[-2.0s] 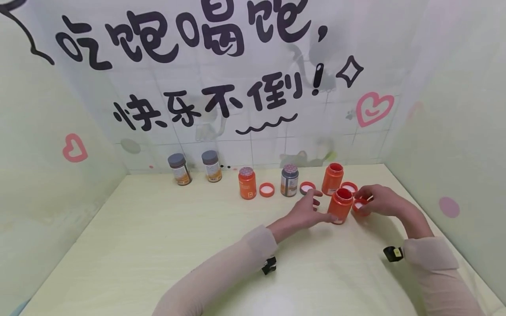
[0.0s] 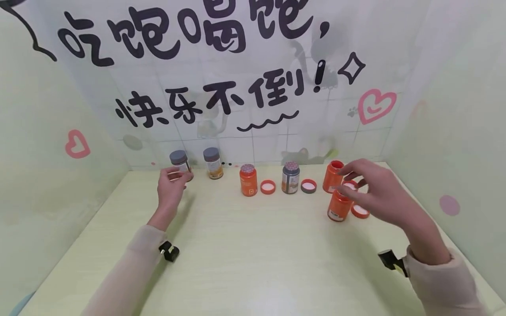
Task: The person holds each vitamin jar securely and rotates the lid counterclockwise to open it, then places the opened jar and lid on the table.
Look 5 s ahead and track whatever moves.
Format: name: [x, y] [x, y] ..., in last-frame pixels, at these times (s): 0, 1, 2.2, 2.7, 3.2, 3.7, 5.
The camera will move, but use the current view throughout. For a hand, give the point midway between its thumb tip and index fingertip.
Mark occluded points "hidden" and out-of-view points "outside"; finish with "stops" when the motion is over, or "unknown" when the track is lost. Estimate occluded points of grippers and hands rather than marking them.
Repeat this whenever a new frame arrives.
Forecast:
gray vitamin jar with white label: [183, 169] [183, 171] [218, 180] [259, 199] [273, 214] [278, 222] [281, 231]
gray jar lid: [178, 157] [177, 157] [222, 164] [268, 184] [286, 202] [291, 210] [293, 222]
left hand: [177, 170] [174, 163] [217, 169] [262, 194] [278, 212] [279, 219] [281, 229]
right hand: [330, 186] [279, 230] [279, 217] [276, 208] [275, 205] [278, 213] [281, 217]

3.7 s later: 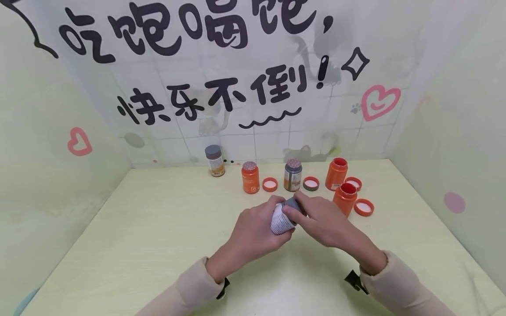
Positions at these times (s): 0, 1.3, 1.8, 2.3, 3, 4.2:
gray jar lid: [293, 208] [296, 219] stops
left hand: [281, 217] [283, 227] [284, 229] [282, 226] stops

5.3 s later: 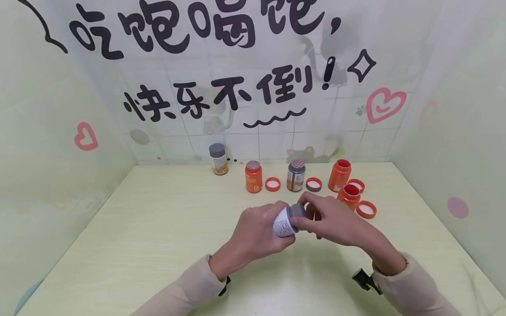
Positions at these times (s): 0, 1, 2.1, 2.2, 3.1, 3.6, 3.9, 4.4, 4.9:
gray vitamin jar with white label: [283, 224] [284, 224] [284, 225] [284, 225] [284, 222] [283, 212] [283, 198] [294, 184] [301, 194]
gray jar lid: [298, 215] [299, 215] [301, 219] [300, 219] [304, 213] [315, 199] [316, 196] [322, 195] [325, 195]
left hand: [283, 224] [285, 224] [285, 225] [285, 225] [283, 223] [282, 213] [285, 200] [292, 178] [299, 187]
right hand: [287, 218] [285, 215] [285, 215] [286, 216] [291, 215] [301, 203] [302, 199] [307, 196] [310, 197]

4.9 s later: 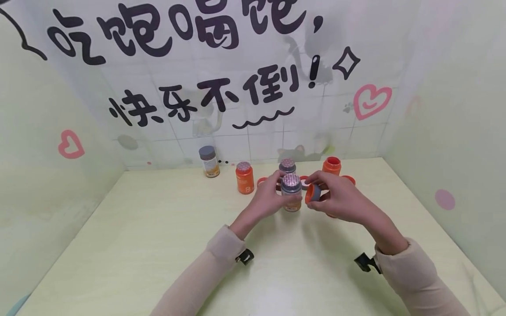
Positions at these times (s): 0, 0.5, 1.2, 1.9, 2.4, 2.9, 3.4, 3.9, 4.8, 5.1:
gray jar lid: [313, 194] [317, 192] [313, 196] [306, 205] [305, 210] stops
left hand: [289, 186] [287, 191] [272, 188] [219, 186] [209, 183] [195, 169] [195, 162] [199, 158] [202, 158] [204, 160]
right hand: [299, 196] [304, 195] [300, 199] [295, 205] [294, 210] [295, 210] [294, 207] [298, 202] [280, 218] [280, 218]

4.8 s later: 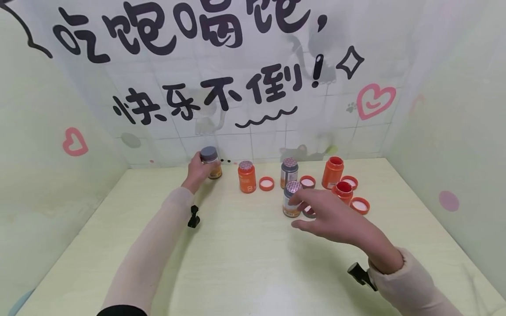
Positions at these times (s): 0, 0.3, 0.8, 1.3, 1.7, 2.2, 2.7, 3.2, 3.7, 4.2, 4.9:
gray vitamin jar with white label: [213, 167] [213, 170] [218, 174] [239, 182] [259, 196] [273, 211] [279, 220] stops
gray jar lid: [209, 153] [209, 155] [215, 156] [245, 164] [266, 179] [284, 199] [289, 206] stops
left hand: [204, 157] [206, 159] [214, 161] [241, 172] [263, 187] [279, 209] [280, 216] [277, 214] [281, 216] [285, 221] [282, 217]
right hand: [283, 217] [283, 217] [282, 217] [281, 214] [279, 204] [275, 202] [277, 210] [277, 208] [279, 209] stops

